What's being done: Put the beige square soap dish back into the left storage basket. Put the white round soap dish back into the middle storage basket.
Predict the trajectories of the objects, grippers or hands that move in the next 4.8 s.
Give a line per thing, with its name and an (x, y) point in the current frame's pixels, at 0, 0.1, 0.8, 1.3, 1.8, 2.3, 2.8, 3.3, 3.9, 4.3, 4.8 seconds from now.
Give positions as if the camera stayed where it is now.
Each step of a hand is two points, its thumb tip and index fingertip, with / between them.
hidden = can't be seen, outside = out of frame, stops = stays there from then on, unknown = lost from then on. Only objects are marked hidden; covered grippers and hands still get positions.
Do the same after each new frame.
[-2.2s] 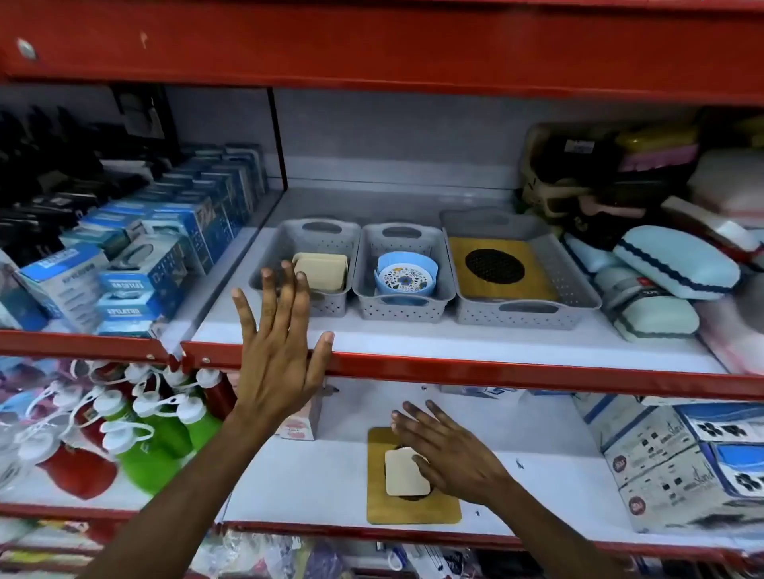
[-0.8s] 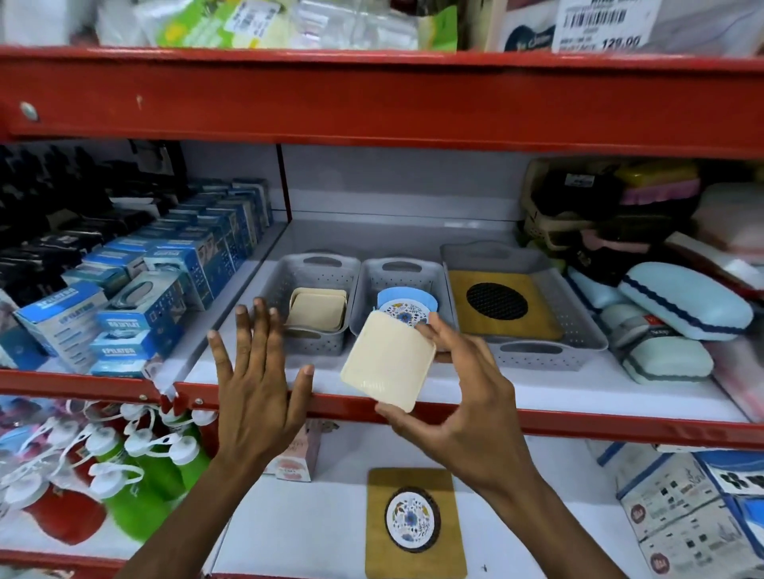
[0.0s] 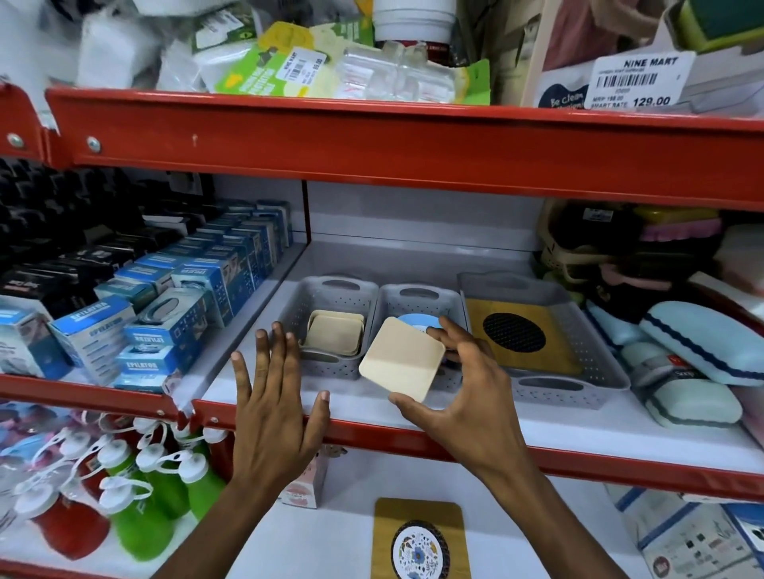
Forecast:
beige square soap dish: (402, 358) (394, 342) (331, 331) stops
white round patterned soap dish: (418, 553) (418, 553) (418, 553) (418, 553) (418, 553) (416, 555) (413, 553) (400, 479) (414, 395) (419, 381) (421, 332)
right hand: (394, 403)/(435, 321) (384, 382)/(426, 304) (331, 349)/(347, 299) (345, 365)/(367, 289) (427, 518)/(412, 466) outside/(425, 517) outside/(420, 517) (404, 523)/(432, 439) (400, 435)/(441, 362) (405, 422)/(448, 351) (404, 349)/(443, 317)

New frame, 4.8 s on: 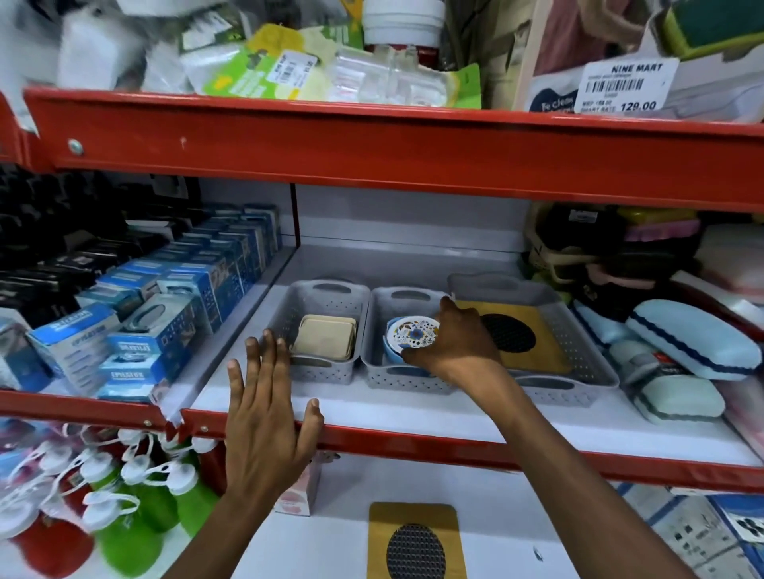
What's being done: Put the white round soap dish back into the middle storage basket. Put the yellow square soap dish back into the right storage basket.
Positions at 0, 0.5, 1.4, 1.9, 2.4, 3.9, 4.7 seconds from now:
yellow square soap dish with black mesh: (415, 550) (415, 550) (417, 561) (418, 550) (432, 463) (523, 316) (517, 321)
left hand: (312, 402)/(280, 341) (311, 402)/(277, 339) (389, 565)/(376, 528) (360, 552)/(371, 533) (346, 464)/(352, 447) (477, 317)/(483, 296) (498, 327)/(505, 331)
right hand: (397, 352)/(435, 319) (412, 343)/(447, 295) (457, 559)/(465, 538) (475, 562)/(466, 549) (512, 476)/(511, 463) (571, 324)/(562, 316) (549, 342)/(541, 334)

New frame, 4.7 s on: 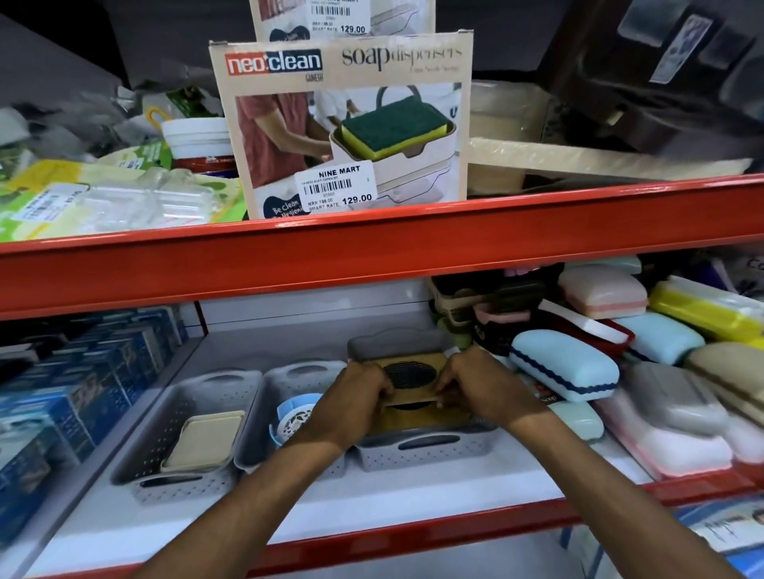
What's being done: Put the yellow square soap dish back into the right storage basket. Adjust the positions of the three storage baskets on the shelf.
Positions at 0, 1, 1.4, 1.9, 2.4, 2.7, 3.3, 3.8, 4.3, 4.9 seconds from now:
yellow square soap dish with black mesh: (409, 378) (409, 388) (402, 392) stops
small grey storage basket: (191, 436) (191, 436) (191, 436) (191, 436) (197, 437) (198, 437) (194, 437) (168, 478) stops
small grey storage basket: (292, 418) (292, 418) (300, 425) (299, 425) (292, 420) (292, 420) (287, 423) (269, 463) (262, 473) (269, 475)
left hand: (381, 392)/(391, 393) (392, 408)/(393, 413) (280, 400)/(304, 406) (275, 425)/(289, 447) (149, 443)/(193, 448) (144, 451)/(175, 463) (172, 482)/(197, 477) (141, 533)/(160, 544) (139, 542)/(172, 531) (150, 545)/(191, 529)
right hand: (438, 395)/(431, 388) (447, 413)/(440, 414) (358, 402)/(334, 402) (323, 431)/(333, 443) (212, 446)/(225, 456) (202, 452)/(225, 463) (254, 473)/(247, 464) (233, 530)/(223, 520) (250, 514)/(247, 477) (391, 475)/(372, 467)

